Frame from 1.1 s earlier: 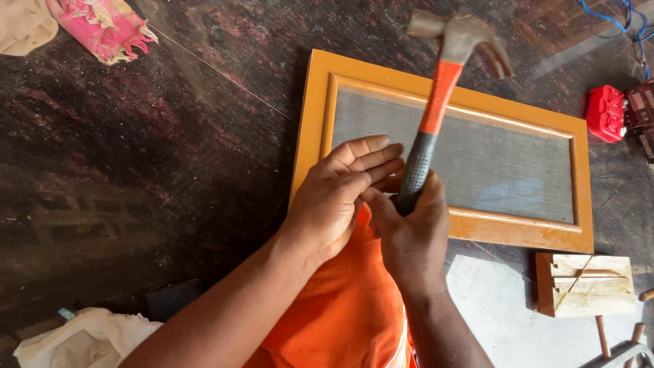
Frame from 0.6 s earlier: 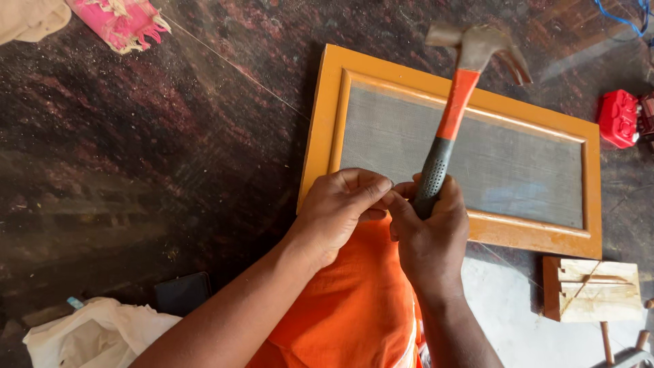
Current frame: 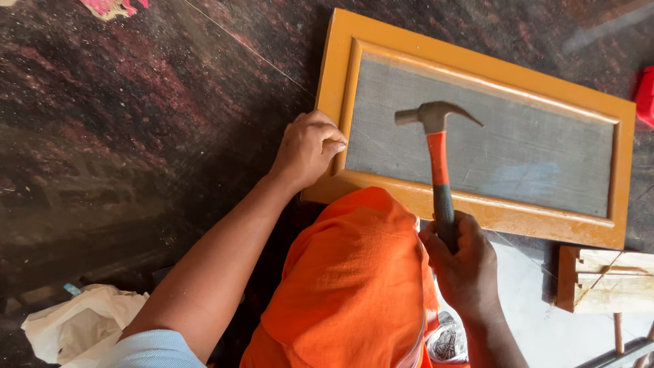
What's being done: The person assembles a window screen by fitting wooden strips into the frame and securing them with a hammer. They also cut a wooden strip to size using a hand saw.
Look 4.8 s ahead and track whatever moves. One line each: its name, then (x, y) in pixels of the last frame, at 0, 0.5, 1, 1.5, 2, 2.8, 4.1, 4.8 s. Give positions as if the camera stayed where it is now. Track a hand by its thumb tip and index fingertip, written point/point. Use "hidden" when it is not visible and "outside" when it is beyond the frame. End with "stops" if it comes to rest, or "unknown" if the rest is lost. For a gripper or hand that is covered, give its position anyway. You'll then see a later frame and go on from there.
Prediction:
claw hammer with orange and black handle: (439, 172) (420, 181) (389, 175) (383, 169) (410, 179) (388, 159) (389, 164) (415, 152)
left hand: (344, 143)/(341, 141) (342, 145)/(341, 143) (344, 144)/(340, 140) (344, 143)/(339, 141) (327, 167)/(337, 110) (329, 164)/(339, 108) (326, 161)/(337, 111) (322, 154)/(333, 98)
right hand: (426, 231)/(436, 224) (418, 234)/(429, 221) (409, 225)/(406, 187) (405, 226)/(397, 188) (419, 233)/(429, 197) (402, 210)/(405, 171) (393, 214)/(399, 188) (412, 206)/(432, 170)

